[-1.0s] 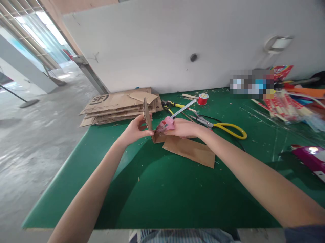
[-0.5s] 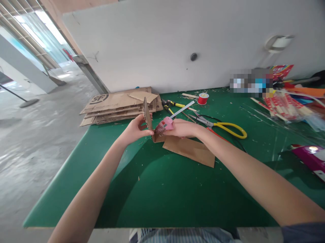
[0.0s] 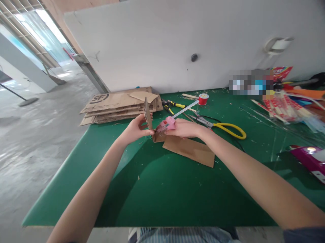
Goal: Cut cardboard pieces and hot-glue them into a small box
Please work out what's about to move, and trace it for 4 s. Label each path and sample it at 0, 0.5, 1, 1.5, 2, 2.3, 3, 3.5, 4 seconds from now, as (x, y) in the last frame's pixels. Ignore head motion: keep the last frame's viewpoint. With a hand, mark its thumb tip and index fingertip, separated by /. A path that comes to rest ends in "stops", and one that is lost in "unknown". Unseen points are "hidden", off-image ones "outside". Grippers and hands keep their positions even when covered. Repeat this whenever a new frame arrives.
pink hot glue gun: (168, 124) (167, 126) (169, 129) (168, 129) (170, 127) (166, 125) (169, 131) stops
right hand: (166, 133)/(170, 135) (164, 135)/(168, 135) (166, 139)/(169, 139) (165, 139)/(168, 138) (166, 137)/(168, 136) (162, 133)/(167, 133) (165, 140)/(170, 139) (169, 143)/(161, 142) (167, 142)/(163, 140)

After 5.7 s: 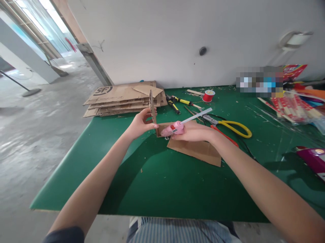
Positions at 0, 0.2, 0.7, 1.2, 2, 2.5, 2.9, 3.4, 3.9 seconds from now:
pink hot glue gun: (176, 128) (178, 121) (177, 122) (189, 119) (196, 114) (194, 117) (194, 118) (189, 117) (190, 118)
left hand: (159, 127)/(157, 111) (159, 127)/(158, 111) (159, 127)/(158, 111) (160, 125)/(158, 110) (161, 125)/(157, 110) (166, 124)/(157, 110) stops
right hand: (175, 138)/(171, 136) (175, 129)/(171, 127) (173, 129)/(171, 128) (182, 126)/(176, 120) (188, 119)/(182, 112) (185, 122)/(180, 116) (185, 122)/(179, 114) (184, 121)/(181, 116) (185, 122)/(183, 117)

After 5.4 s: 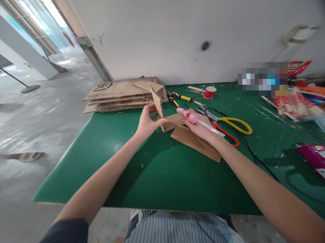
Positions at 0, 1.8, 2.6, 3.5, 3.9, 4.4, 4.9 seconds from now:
pink hot glue gun: (189, 116) (194, 109) (209, 92) (209, 95) stops
L-shaped cardboard assembly: (162, 119) (162, 118) (163, 117) (162, 118) (163, 118) (164, 118) (164, 110)
left hand: (168, 120)/(157, 107) (169, 120)/(160, 107) (168, 119)/(159, 105) (167, 119)/(160, 105) (168, 119)/(160, 105) (170, 120)/(161, 106) (171, 113)/(162, 96)
right hand: (185, 120)/(180, 113) (187, 112)/(183, 109) (201, 98)/(205, 102) (198, 121)/(205, 121) (184, 125)/(173, 119) (186, 128)/(179, 121) (189, 122)/(182, 116)

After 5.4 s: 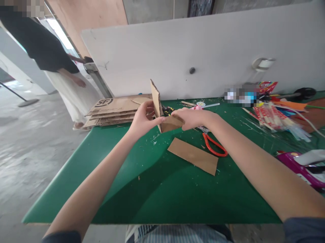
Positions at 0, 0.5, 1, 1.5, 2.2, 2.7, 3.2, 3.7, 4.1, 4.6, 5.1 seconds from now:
pink hot glue gun: (197, 109) (197, 109) (197, 109) (197, 109) (197, 109) (197, 111) (196, 106) (188, 139) (189, 133) (185, 139) (183, 142)
L-shaped cardboard assembly: (159, 117) (158, 126) (157, 128) (157, 129) (157, 129) (157, 129) (157, 129) (157, 129) (157, 128) (157, 128) (155, 130)
left hand: (165, 119)/(157, 105) (163, 127)/(157, 114) (162, 130)/(157, 118) (162, 131)/(156, 119) (162, 130)/(155, 119) (161, 131)/(155, 119) (161, 131)/(155, 119) (161, 131)/(155, 120) (161, 129)/(154, 116) (158, 128)/(156, 118) (146, 109)/(155, 112)
right hand: (185, 128)/(174, 122) (180, 137)/(168, 129) (178, 138)/(168, 130) (179, 159)/(176, 143) (181, 156)/(178, 140) (196, 118)/(203, 116) (190, 111)/(192, 107) (184, 141)/(188, 145) (184, 136)/(183, 138) (182, 141)/(187, 146) (180, 144)/(187, 148)

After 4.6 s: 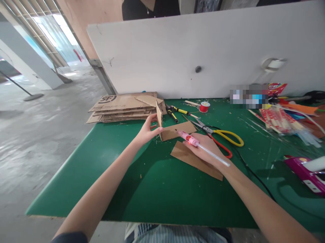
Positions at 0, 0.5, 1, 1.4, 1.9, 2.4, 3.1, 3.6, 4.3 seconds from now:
pink hot glue gun: (190, 139) (187, 142) (189, 141) (191, 140) (195, 145) (203, 150) (205, 153) stops
L-shaped cardboard assembly: (161, 127) (159, 128) (160, 128) (160, 128) (161, 128) (160, 127) (160, 128) (158, 136) (155, 127)
left hand: (163, 127)/(161, 116) (151, 107)/(159, 110) (152, 103)/(157, 114) (153, 105)/(158, 114) (154, 107)/(159, 116) (153, 108)/(159, 115) (151, 104)/(164, 111) (155, 124)/(154, 121) (150, 145)/(146, 154)
right hand: (186, 141)/(191, 146) (184, 144)/(191, 149) (186, 143)/(191, 148) (187, 143)/(191, 147) (195, 149)/(199, 148) (205, 154)/(203, 146) (177, 136)/(171, 129) (175, 127)/(171, 127) (174, 123)/(171, 126)

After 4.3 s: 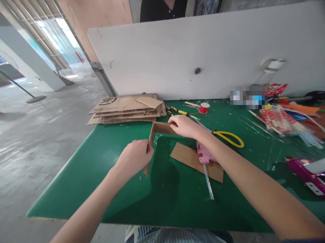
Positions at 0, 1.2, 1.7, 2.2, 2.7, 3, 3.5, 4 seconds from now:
L-shaped cardboard assembly: (154, 128) (158, 119) stops
left hand: (149, 147)/(145, 156) (150, 129)/(145, 132) (153, 125)/(150, 125) (183, 168)/(188, 152) (154, 131)/(151, 124) (148, 138)/(144, 136) (141, 135)/(141, 134) (178, 161)/(182, 152)
right hand: (173, 125)/(170, 127) (172, 118)/(169, 119) (171, 115)/(171, 111) (198, 139)/(203, 146) (216, 162)/(205, 145) (214, 162)/(203, 142) (219, 159)/(206, 141) (222, 158)/(211, 149)

